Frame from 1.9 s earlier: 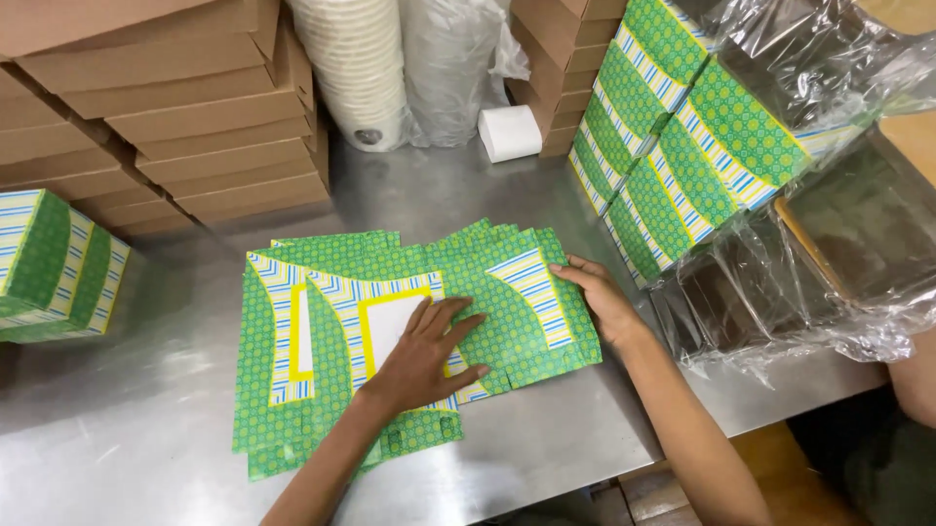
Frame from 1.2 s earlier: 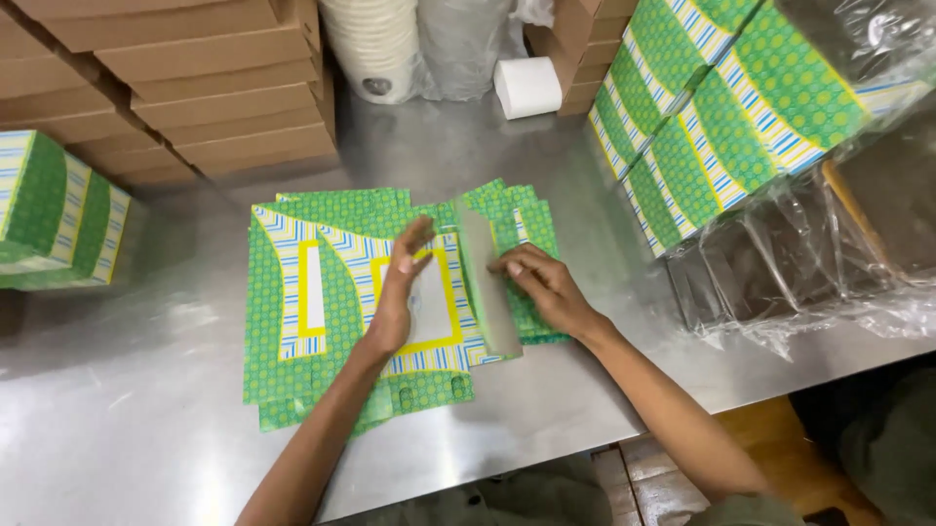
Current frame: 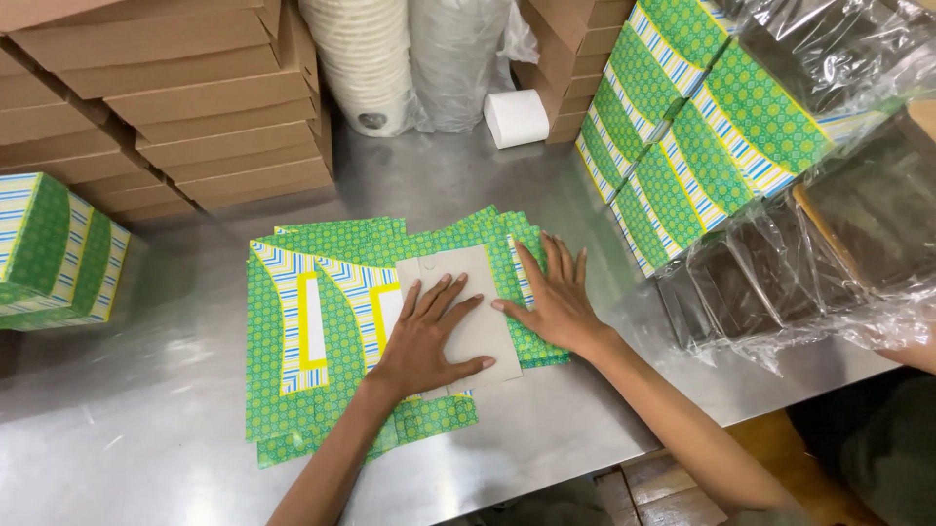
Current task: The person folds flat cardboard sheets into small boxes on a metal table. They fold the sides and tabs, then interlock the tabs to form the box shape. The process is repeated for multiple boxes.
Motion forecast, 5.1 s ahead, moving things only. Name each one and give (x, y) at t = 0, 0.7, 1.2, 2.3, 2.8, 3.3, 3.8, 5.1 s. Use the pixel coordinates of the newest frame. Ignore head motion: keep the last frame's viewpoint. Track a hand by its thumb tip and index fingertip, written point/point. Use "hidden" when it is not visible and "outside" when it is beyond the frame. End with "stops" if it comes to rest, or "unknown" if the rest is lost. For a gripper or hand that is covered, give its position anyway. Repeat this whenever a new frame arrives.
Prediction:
green patterned cardboard box sheet: (424, 321) (423, 324) (421, 323) (423, 325) (421, 327) (424, 325) (438, 325) (411, 277)
left hand: (494, 365)/(483, 300) (494, 366)/(484, 301) (494, 367)/(483, 301) (494, 368)/(484, 304) (416, 310)/(363, 282) (443, 323)/(379, 282) (435, 316)/(416, 260) (287, 285)/(249, 244)
right hand: (494, 302)/(517, 243) (496, 313)/(512, 253) (485, 270)/(504, 223) (490, 281)/(508, 235) (486, 262)/(501, 231) (487, 261)/(501, 231) (488, 261)/(501, 231) (519, 251)/(521, 248)

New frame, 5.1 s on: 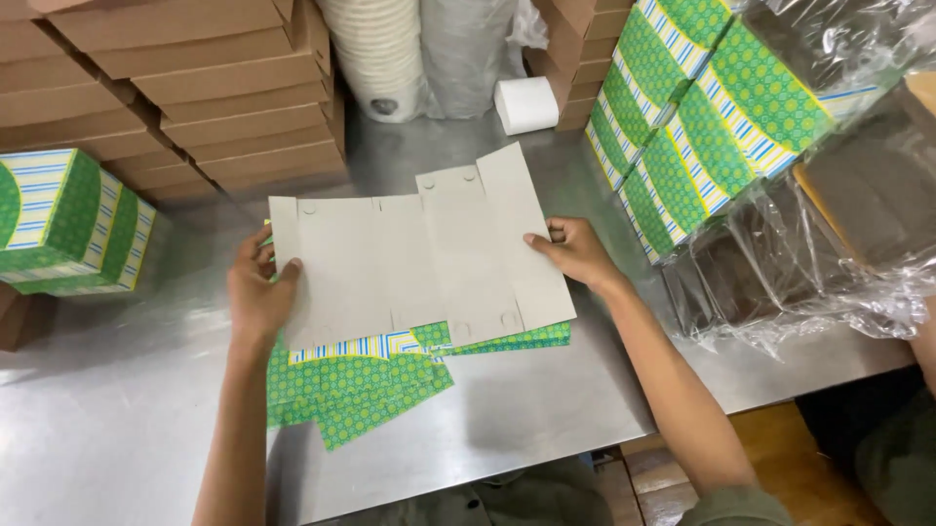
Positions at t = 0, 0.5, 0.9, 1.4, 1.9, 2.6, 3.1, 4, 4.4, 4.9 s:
green patterned cardboard box sheet: (420, 260) (419, 273) (419, 269) (421, 268) (412, 269) (400, 251) (407, 258) (404, 264) stops
left hand: (301, 264)/(266, 224) (515, 371)/(509, 285) (509, 360)/(506, 287) (508, 354)/(507, 288) (490, 262)/(500, 243) (470, 252)/(487, 232) (485, 270)/(497, 259) (487, 273)/(499, 266) (484, 274)/(496, 266) (486, 282)/(498, 276)
right hand: (527, 238)/(530, 235) (559, 318)/(534, 283) (562, 325)/(525, 264) (547, 278)/(537, 271) (505, 271)/(506, 255) (507, 289)/(490, 298) (504, 277)/(491, 281) (498, 276)/(496, 289) (499, 275)/(495, 287) (497, 285)/(494, 292)

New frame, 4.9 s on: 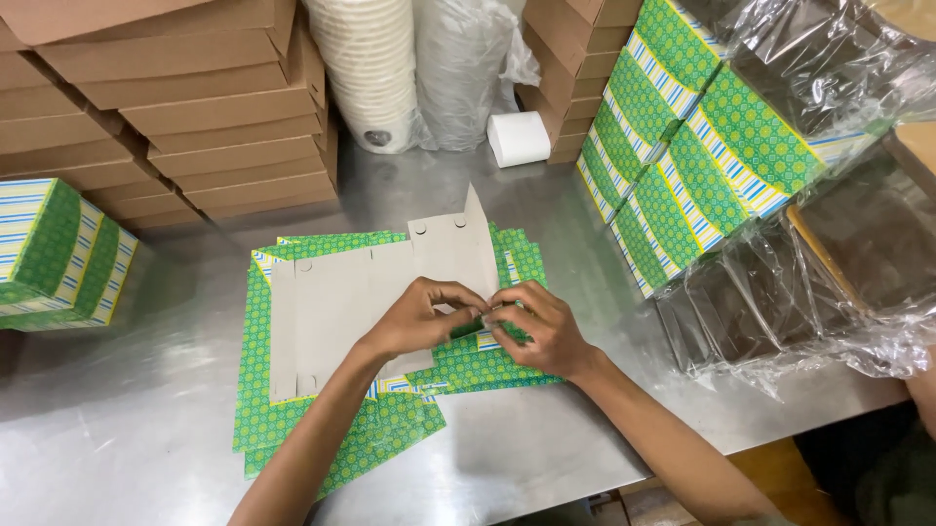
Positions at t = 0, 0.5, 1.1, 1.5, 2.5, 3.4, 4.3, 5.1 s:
green patterned cardboard box sheet: (392, 295) (389, 297) (390, 294) (396, 298) (409, 304) (433, 292) stops
left hand: (478, 314)/(491, 308) (476, 318)/(475, 294) (473, 319)/(480, 307) (436, 402)/(430, 333) (411, 369)/(415, 356) (424, 338)/(432, 326) (457, 336)/(464, 331) (459, 344)/(469, 342)
right hand: (490, 317)/(487, 325) (485, 332)/(475, 328) (488, 323)/(486, 323) (494, 317)/(497, 314) (480, 335)/(490, 334) (485, 343)/(475, 344) (479, 340)/(482, 353) (474, 344)/(475, 358)

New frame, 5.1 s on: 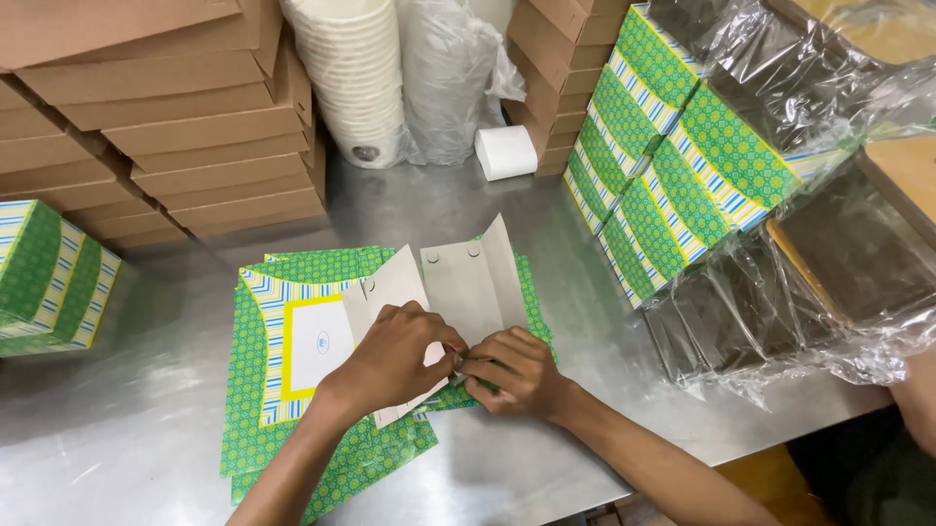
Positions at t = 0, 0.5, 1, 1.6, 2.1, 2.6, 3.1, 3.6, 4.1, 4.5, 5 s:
left hand: (450, 361)/(460, 359) (446, 348)/(455, 345) (452, 374)/(456, 355) (445, 382)/(453, 345) (423, 373)/(449, 342) (437, 371)/(446, 354) (438, 400)/(438, 363) (438, 391)/(437, 374) (438, 382)/(445, 367) (439, 382)/(449, 372) (437, 376)/(446, 375)
right hand: (465, 361)/(467, 375) (475, 347)/(468, 357) (465, 357)/(467, 367) (462, 370)/(460, 350) (464, 363)/(466, 370) (461, 350)/(461, 357) (452, 359)/(456, 369) (450, 357)/(456, 368) (478, 384)/(478, 371) (470, 377)/(477, 370) (467, 372)/(469, 369)

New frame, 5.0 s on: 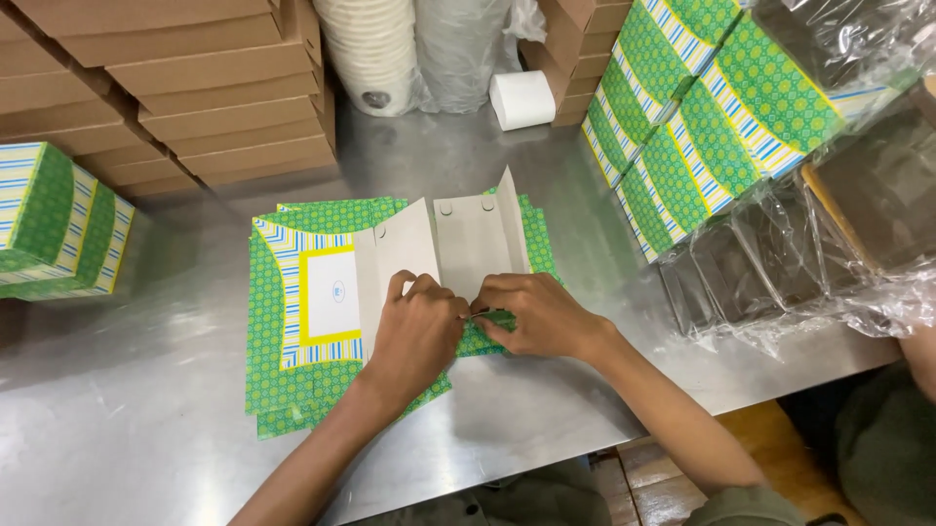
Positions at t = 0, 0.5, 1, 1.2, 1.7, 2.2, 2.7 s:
green patterned cardboard box sheet: (440, 266) (437, 265) (438, 265) (438, 265) (435, 268) (476, 284) (465, 294)
left hand: (449, 323)/(458, 322) (445, 314)/(457, 310) (438, 322)/(455, 307) (446, 321)/(464, 299) (422, 313)/(442, 315) (407, 280)/(417, 289) (382, 225)/(392, 215)
right hand: (479, 319)/(481, 316) (471, 320)/(473, 313) (472, 319)/(468, 315) (477, 322)/(472, 318) (519, 308)/(504, 298) (433, 366)/(439, 366) (391, 280)/(390, 265)

